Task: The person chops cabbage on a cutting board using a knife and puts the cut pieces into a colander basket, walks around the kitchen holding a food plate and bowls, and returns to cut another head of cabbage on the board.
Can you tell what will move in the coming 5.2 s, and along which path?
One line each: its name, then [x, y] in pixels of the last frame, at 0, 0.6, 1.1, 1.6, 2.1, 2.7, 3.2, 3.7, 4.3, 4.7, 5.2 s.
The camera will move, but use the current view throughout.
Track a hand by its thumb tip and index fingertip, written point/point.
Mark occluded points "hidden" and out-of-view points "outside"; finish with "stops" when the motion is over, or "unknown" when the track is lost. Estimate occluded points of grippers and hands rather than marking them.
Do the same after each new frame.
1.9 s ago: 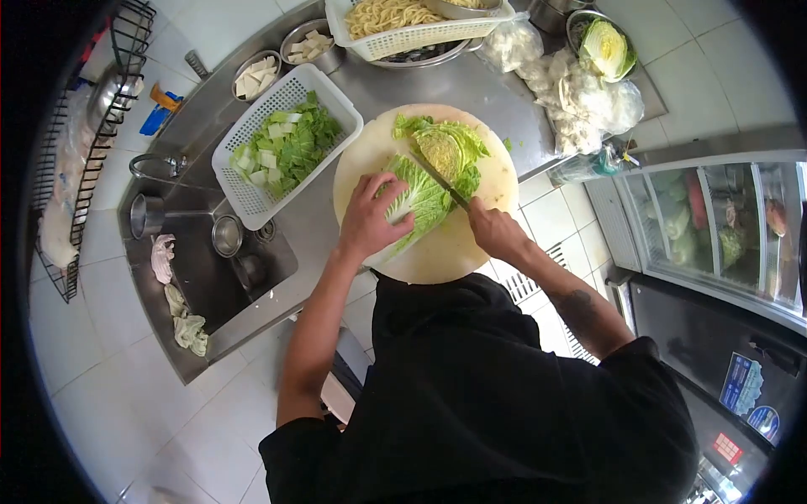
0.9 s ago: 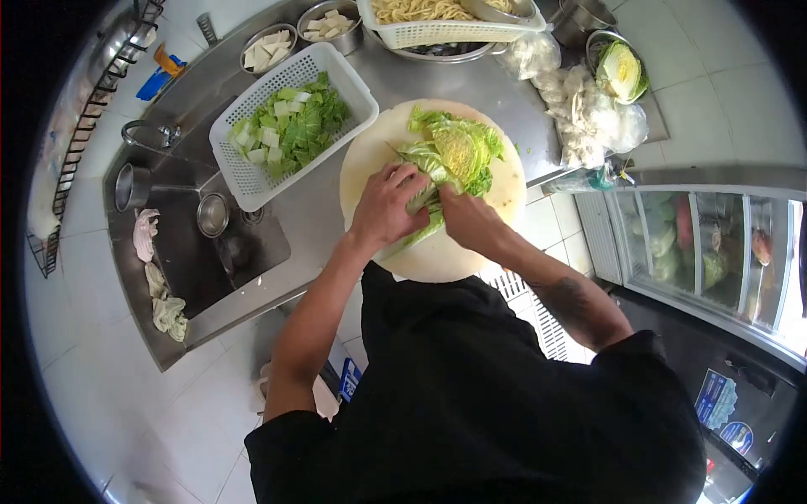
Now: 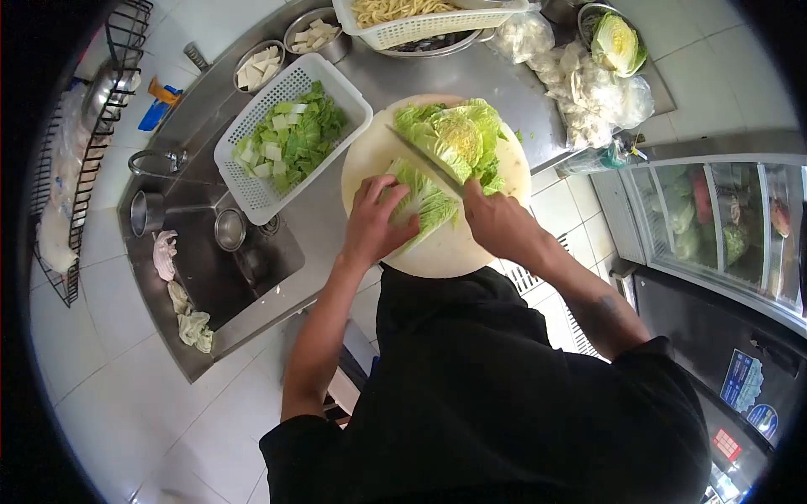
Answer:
orange-handled kitchen knife: [441, 173] [428, 200] [428, 195] [424, 195] [413, 211] [417, 204] [405, 230] [395, 211] [425, 206] [418, 223] [413, 233]
left hand: [413, 217]/[406, 190] [414, 216]/[409, 191] [413, 215]/[410, 190] [402, 226]/[394, 204] [402, 225]/[397, 204] [402, 224]/[396, 203] [387, 233]/[380, 210] [388, 231]/[381, 208] [394, 241]/[381, 210] [393, 245]/[379, 217] [395, 241]/[385, 216]
right hand: [472, 207]/[478, 198] [458, 226]/[458, 218] [450, 221]/[454, 215] [457, 228]/[464, 223] [442, 237]/[442, 230] [438, 225]/[448, 220] [443, 264]/[446, 256] [422, 243]/[424, 236] [441, 231]/[451, 226] [455, 256]/[458, 249] [452, 263]/[456, 258]

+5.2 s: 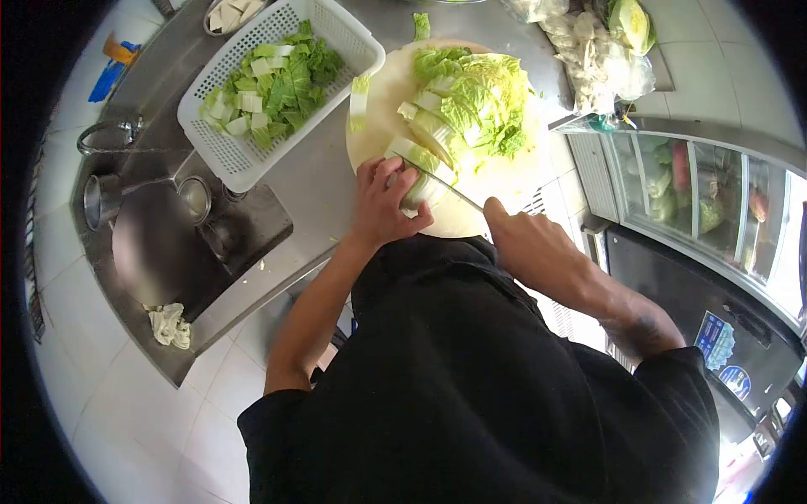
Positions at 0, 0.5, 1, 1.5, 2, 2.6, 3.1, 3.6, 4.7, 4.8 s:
orange-handled kitchen knife: [459, 194] [430, 176] [433, 170] [444, 209] [418, 185] [416, 186] [428, 185] [412, 229] [551, 92] [541, 80]
white cabbage root end: hidden hidden [398, 207] [405, 207] [400, 203] [396, 197] [369, 294] [301, 379] hidden hidden
left hand: [421, 201]/[414, 174] [424, 201]/[416, 174] [414, 206]/[402, 183] [414, 207]/[402, 184] [415, 206]/[405, 181] [397, 212]/[366, 200] [360, 306]/[362, 281] [291, 383]/[295, 374] [312, 325]/[313, 323] [318, 312]/[312, 311]
right hand: [506, 230]/[509, 224] [461, 205]/[461, 195] [472, 201]/[477, 195] [487, 244]/[489, 236] [451, 219]/[452, 208] [445, 209]/[451, 200] [451, 214]/[448, 193] [427, 256]/[438, 251] [559, 116]/[573, 102] [551, 109]/[565, 98]

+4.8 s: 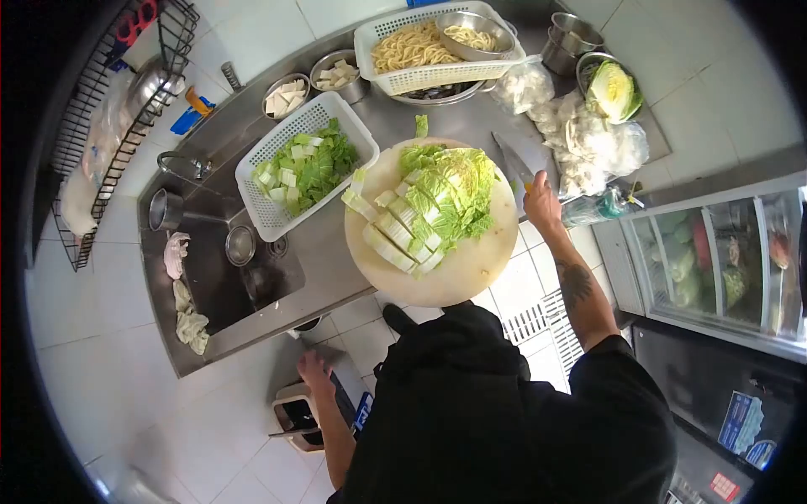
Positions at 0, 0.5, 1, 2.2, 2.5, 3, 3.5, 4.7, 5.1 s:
napa cabbage: [432, 204] [432, 204] [426, 197] [326, 131] [317, 165] [307, 165] stops
left hand: [311, 353]/[308, 353] [420, 258]/[372, 221] [422, 245]/[399, 193] [290, 158]/[285, 131] [278, 171]/[277, 149] [434, 233]/[414, 174] [435, 208]/[418, 158] [331, 149]/[315, 123] [333, 139]/[324, 120]
right hand: [529, 195]/[541, 181] [527, 192]/[536, 182] [432, 224]/[421, 181] [300, 142]/[314, 121] [316, 153]/[321, 126] [423, 195]/[436, 174] [435, 172]/[444, 154] [358, 260]/[352, 233] [420, 269]/[404, 248]

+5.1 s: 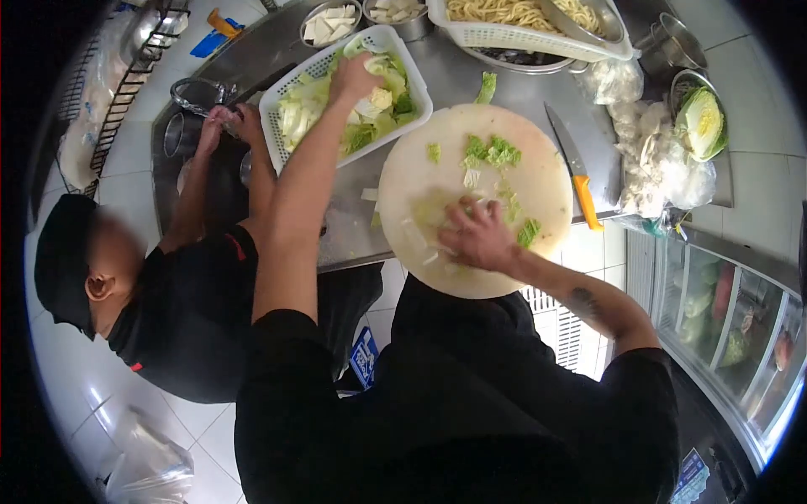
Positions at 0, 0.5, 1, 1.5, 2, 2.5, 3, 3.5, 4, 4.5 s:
small pale cabbage chunk: hidden hidden [481, 191] [430, 177] [419, 171] [419, 171] [416, 176] hidden hidden hidden
left hand: [381, 80]/[373, 57] [345, 71]/[341, 55] [386, 160]/[374, 100] [429, 232]/[417, 182] [377, 222]/[373, 198] [363, 148]/[354, 121] [421, 190]/[417, 169] [357, 375]/[358, 368] [362, 348]/[359, 346] [466, 272]/[448, 201]
right hand: [453, 256]/[442, 230] [415, 108]/[422, 81] [515, 170]/[519, 140] [479, 167]/[478, 140] [506, 111]/[496, 103] [487, 139]/[486, 118] [464, 234]/[454, 206] [464, 231]/[447, 209] [439, 186]/[422, 165] [496, 209]/[488, 181]

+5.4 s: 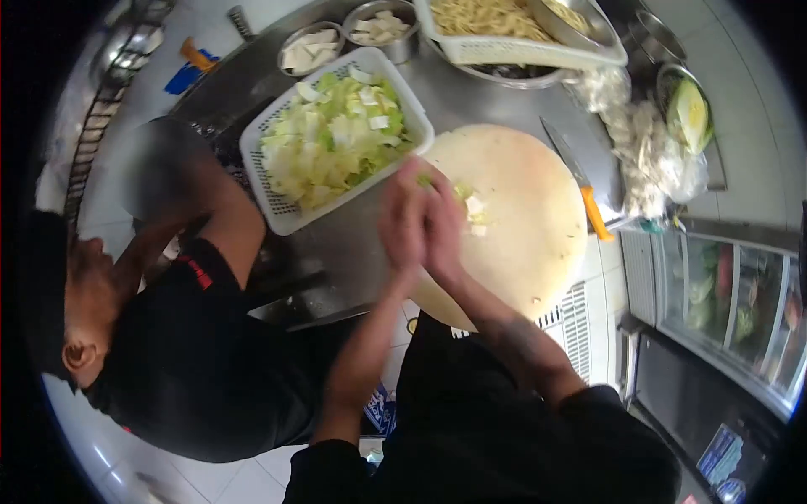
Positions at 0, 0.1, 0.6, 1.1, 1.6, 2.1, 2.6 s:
left hand: [407, 184]/[410, 162] [348, 132]/[361, 118] [445, 217]/[451, 197] [447, 220]/[446, 214] [352, 193]/[349, 182] [360, 234]/[363, 229] [330, 193]/[342, 193]
right hand: [419, 198]/[412, 179] [385, 151]/[379, 136] [469, 245]/[459, 222] [490, 229]/[486, 220] [434, 176]/[434, 166] [518, 253]/[516, 251] [581, 259]/[582, 257]

